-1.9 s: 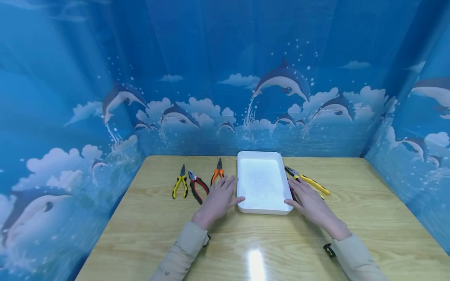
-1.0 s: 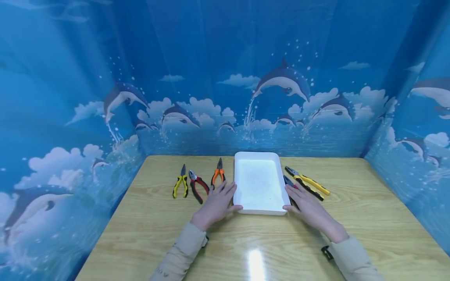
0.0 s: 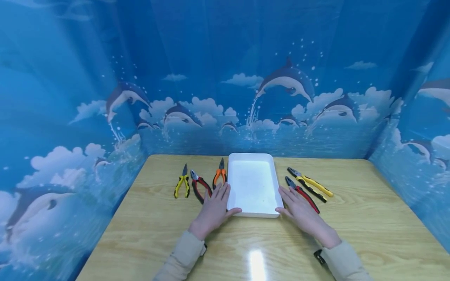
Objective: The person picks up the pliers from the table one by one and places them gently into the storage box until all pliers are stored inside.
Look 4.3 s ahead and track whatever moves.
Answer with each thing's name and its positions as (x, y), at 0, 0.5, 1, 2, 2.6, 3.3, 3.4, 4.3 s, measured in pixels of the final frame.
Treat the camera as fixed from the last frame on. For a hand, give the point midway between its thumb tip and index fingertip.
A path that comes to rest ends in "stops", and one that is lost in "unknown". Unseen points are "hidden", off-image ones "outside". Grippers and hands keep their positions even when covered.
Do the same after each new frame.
red and black pliers: (300, 192) (300, 192) (300, 192) (292, 188) (292, 189) (291, 181) (290, 182) (275, 183)
right hand: (278, 199) (278, 199) (282, 194) (298, 199) (299, 196) (297, 189) (296, 189) (282, 189)

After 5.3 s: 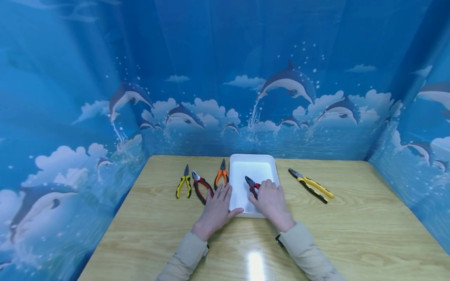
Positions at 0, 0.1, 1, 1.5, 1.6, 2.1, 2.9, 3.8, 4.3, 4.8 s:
red and black pliers: (255, 188) (254, 189) (245, 191) (246, 193) (247, 193) (243, 192) (238, 192) stops
right hand: (257, 195) (255, 196) (248, 199) (258, 201) (259, 201) (252, 201) (245, 202) (243, 195) (242, 191) (250, 189)

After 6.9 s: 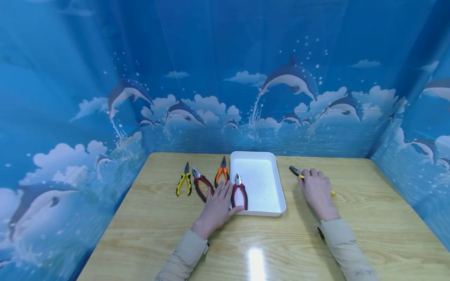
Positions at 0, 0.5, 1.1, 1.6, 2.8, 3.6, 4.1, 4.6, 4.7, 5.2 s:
large yellow combination pliers: (301, 176) (304, 178) (307, 179) (307, 179) (308, 180) (301, 184) (298, 184) (293, 184) (290, 184) (278, 187)
right hand: (301, 177) (308, 178) (312, 187) (310, 186) (307, 182) (298, 183) (295, 184) (291, 185) (290, 185) (280, 187)

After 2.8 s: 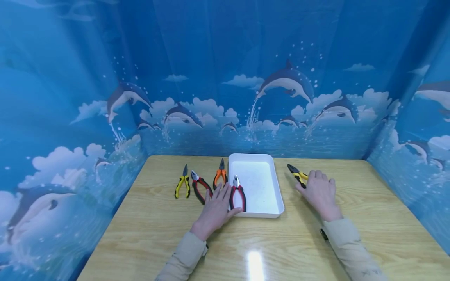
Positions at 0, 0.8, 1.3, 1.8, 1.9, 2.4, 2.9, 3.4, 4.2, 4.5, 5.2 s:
large yellow combination pliers: (302, 178) (294, 180) (291, 180) (287, 181) (285, 181) (274, 184) (265, 187) (257, 188) (255, 190) stops
right hand: (304, 183) (296, 184) (292, 185) (288, 186) (287, 186) (278, 189) (268, 192) (261, 194) (259, 200) stops

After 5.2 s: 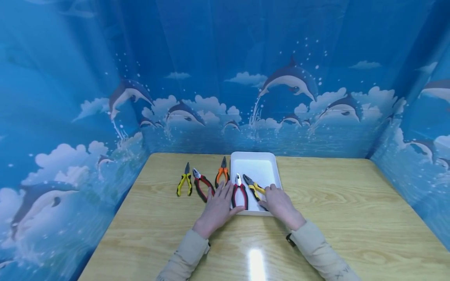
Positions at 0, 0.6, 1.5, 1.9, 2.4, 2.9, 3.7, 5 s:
right hand: (263, 200) (257, 200) (256, 194) (264, 188) (276, 185) (278, 195) stops

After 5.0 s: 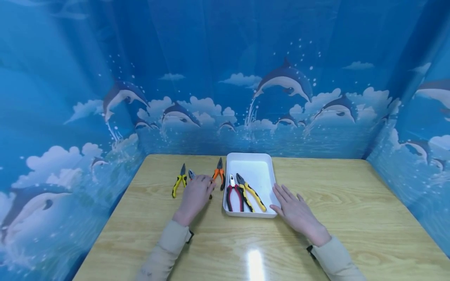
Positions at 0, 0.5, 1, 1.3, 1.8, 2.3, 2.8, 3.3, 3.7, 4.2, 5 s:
yellow needle-nose pliers: (181, 180) (181, 180) (183, 178) (184, 177) (182, 175) (186, 170) (192, 171) (205, 172) (222, 174) (240, 180) (253, 189)
left hand: (214, 182) (184, 180) (182, 187) (181, 185) (181, 181) (184, 174) (190, 176) (203, 178) (220, 180) (238, 186) (249, 191)

